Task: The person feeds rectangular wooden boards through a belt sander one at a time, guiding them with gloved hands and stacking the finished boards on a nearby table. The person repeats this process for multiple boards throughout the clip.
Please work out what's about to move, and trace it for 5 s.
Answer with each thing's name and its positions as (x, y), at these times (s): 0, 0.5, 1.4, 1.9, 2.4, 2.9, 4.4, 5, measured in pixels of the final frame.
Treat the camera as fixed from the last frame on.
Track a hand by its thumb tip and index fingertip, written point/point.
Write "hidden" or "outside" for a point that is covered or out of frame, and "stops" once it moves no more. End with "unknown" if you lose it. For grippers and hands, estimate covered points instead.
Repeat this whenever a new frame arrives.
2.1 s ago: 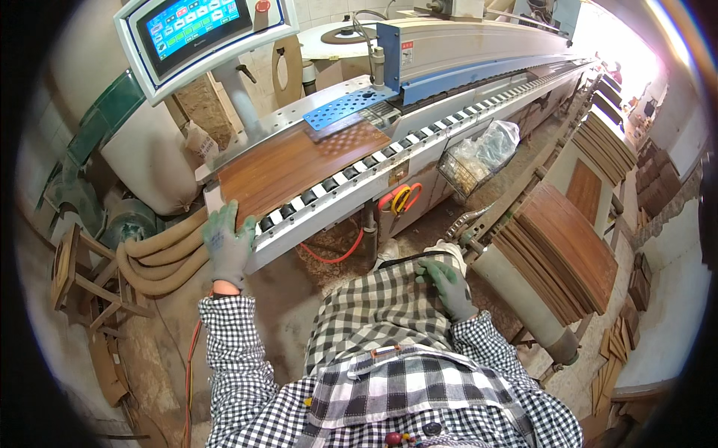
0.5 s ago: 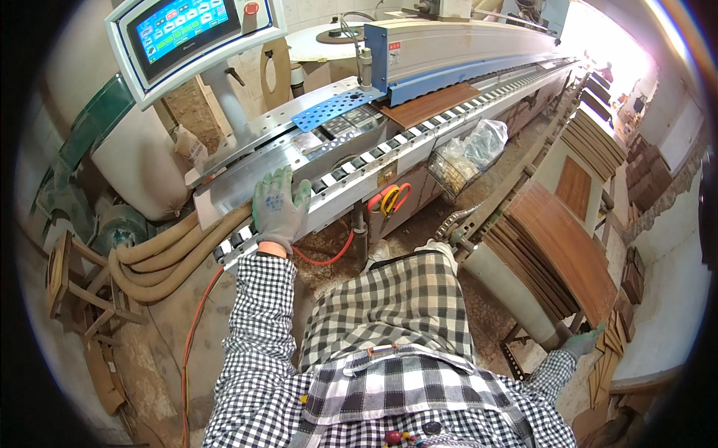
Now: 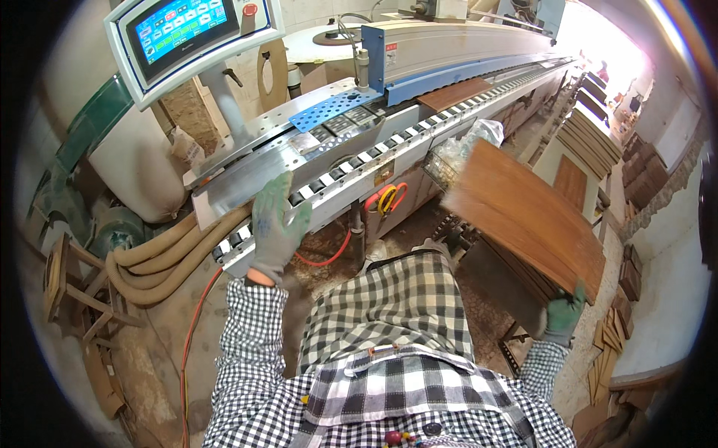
brown wooden board: (530, 215) (303, 201) (281, 171) (286, 169) (288, 168) (322, 151) (463, 85) (463, 85)
brown wooden board: hidden (557, 233) (557, 233) (557, 233) (557, 233) (557, 233) (563, 248) (353, 204)
left hand: (311, 208)/(290, 175) (268, 260)/(247, 231) (250, 218)/(223, 199) (238, 229)/(217, 207) (236, 228)/(217, 209) (276, 199)/(254, 183) (310, 182)/(290, 162) (302, 267)/(283, 229)
right hand: (565, 290)/(573, 276) (414, 192)/(397, 191) (412, 275)/(407, 266) (412, 275)/(406, 267) (411, 275)/(406, 267) (425, 269)/(415, 264) (590, 321)/(591, 313) (451, 232)/(448, 208)

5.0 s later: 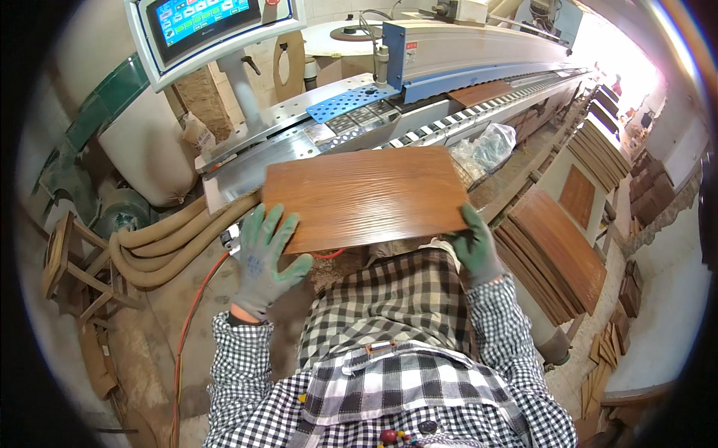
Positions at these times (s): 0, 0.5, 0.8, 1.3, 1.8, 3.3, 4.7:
brown wooden board: (365, 197) (291, 163) (293, 159) (297, 157) (303, 155) (533, 73) (533, 73)
brown wooden board: (563, 244) (563, 244) (563, 244) (563, 244) (563, 244) (564, 243) (352, 199)
left hand: (310, 257)/(293, 217) (259, 212)/(240, 191) (260, 206)/(239, 186) (258, 206)/(237, 186) (242, 216)/(223, 196) (321, 174)/(300, 154) (296, 256)/(282, 221)
right hand: (459, 232)/(458, 208) (435, 219)/(415, 223) (426, 267)/(421, 261) (418, 276)/(415, 264) (416, 275)/(415, 264) (599, 298)/(604, 307) (436, 228)/(441, 205)

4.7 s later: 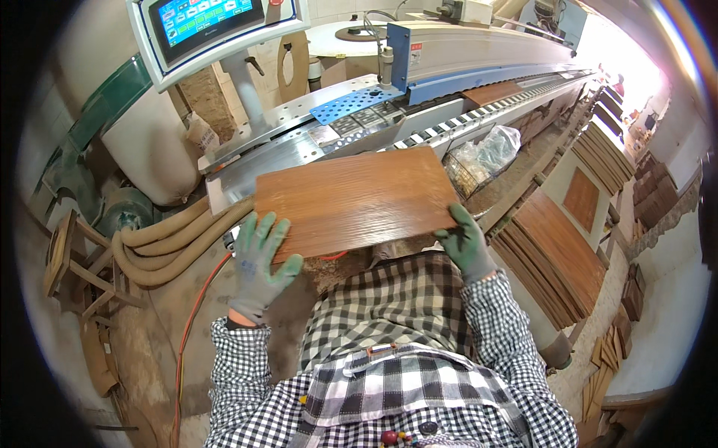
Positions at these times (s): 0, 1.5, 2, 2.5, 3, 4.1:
brown wooden board: (357, 202) (298, 161) (303, 159) (346, 142) (516, 82) (516, 82)
left hand: (300, 258)/(286, 223) (249, 217)/(228, 196) (249, 216)/(232, 196) (300, 183)/(279, 168) (326, 175)/(305, 153) (325, 175)/(305, 156)
right hand: (441, 232)/(446, 209) (410, 282)/(411, 268) (409, 283)/(410, 269) (436, 270)/(431, 263) (593, 299)/(599, 300) (599, 307)/(588, 311)

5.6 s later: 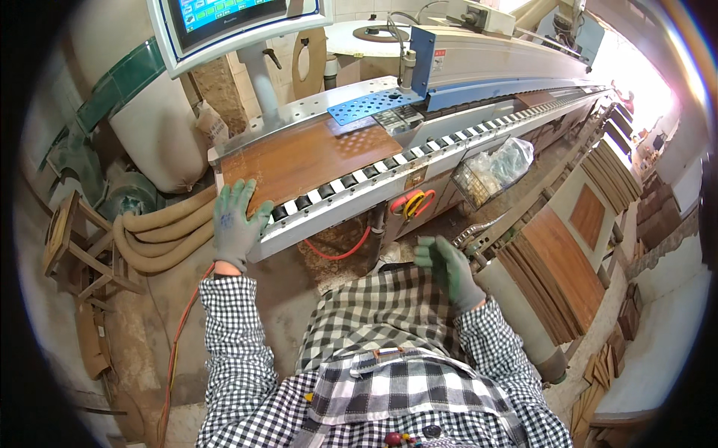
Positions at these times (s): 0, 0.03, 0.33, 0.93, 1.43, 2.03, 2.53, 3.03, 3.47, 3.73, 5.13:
brown wooden board: (311, 162) (311, 162) (314, 162) (322, 161) (335, 155) (397, 137) (509, 113) stops
brown wooden board: (565, 264) (565, 264) (565, 264) (565, 264) (565, 264) (565, 264) (566, 261) (574, 289) (553, 259) (451, 213) (318, 158)
right hand: (440, 236)/(421, 239) (439, 248)/(423, 248) (417, 287)/(417, 275) (411, 291)/(413, 278) (411, 292)/(412, 278) (498, 277)/(499, 266) (593, 321)/(584, 327) (591, 350)/(583, 349) (566, 332)/(579, 323) (527, 265)/(527, 246) (437, 273)/(429, 266)

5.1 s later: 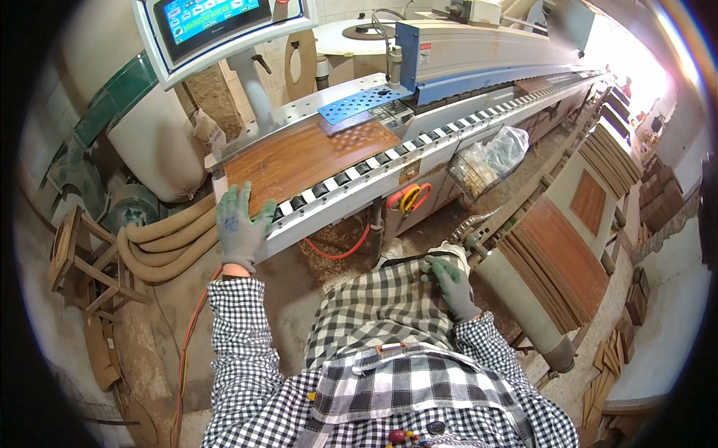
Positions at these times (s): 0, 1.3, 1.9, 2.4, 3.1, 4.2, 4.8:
brown wooden board: (310, 159) (358, 140) (528, 85) stops
brown wooden board: (567, 253) (567, 253) (567, 249) (575, 266) (497, 211) (304, 160) (308, 161)
left hand: (271, 206)/(246, 183) (308, 184)/(286, 166) (337, 173)/(316, 153) (339, 173)/(315, 154) (337, 222)/(316, 179) (267, 207)/(245, 187) (256, 215)/(233, 193)
right hand: (436, 266)/(428, 259) (480, 258)/(463, 254) (595, 310)/(593, 314) (597, 327)/(586, 328) (558, 278)/(563, 262) (444, 261)/(435, 256) (441, 265)/(432, 258)

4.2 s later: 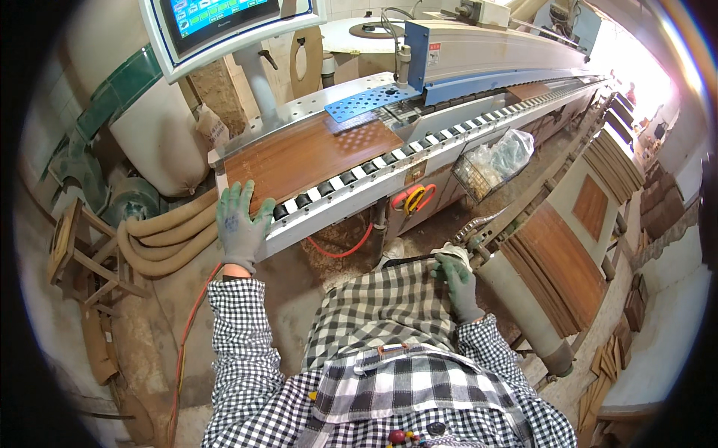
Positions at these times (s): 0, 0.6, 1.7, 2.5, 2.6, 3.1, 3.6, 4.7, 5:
brown wooden board: (311, 158) (314, 159) (350, 144) (430, 121) stops
brown wooden board: (567, 260) (567, 260) (567, 260) (566, 256) (565, 257) (570, 279) (471, 205) (313, 156) (312, 156)
left hand: (270, 204)/(249, 183) (259, 213)/(237, 190) (300, 187)/(276, 169) (340, 171)/(317, 153) (340, 171)/(316, 153) (340, 173)/(319, 153) (349, 235)/(332, 187) (275, 203)/(252, 180) (273, 203)/(249, 180)
right hand: (448, 262)/(438, 258) (444, 266)/(435, 259) (459, 262)/(447, 258) (592, 311)/(586, 315) (592, 311)/(585, 314) (589, 341)/(584, 335) (537, 269)/(545, 248) (429, 271)/(427, 261) (427, 275)/(426, 262)

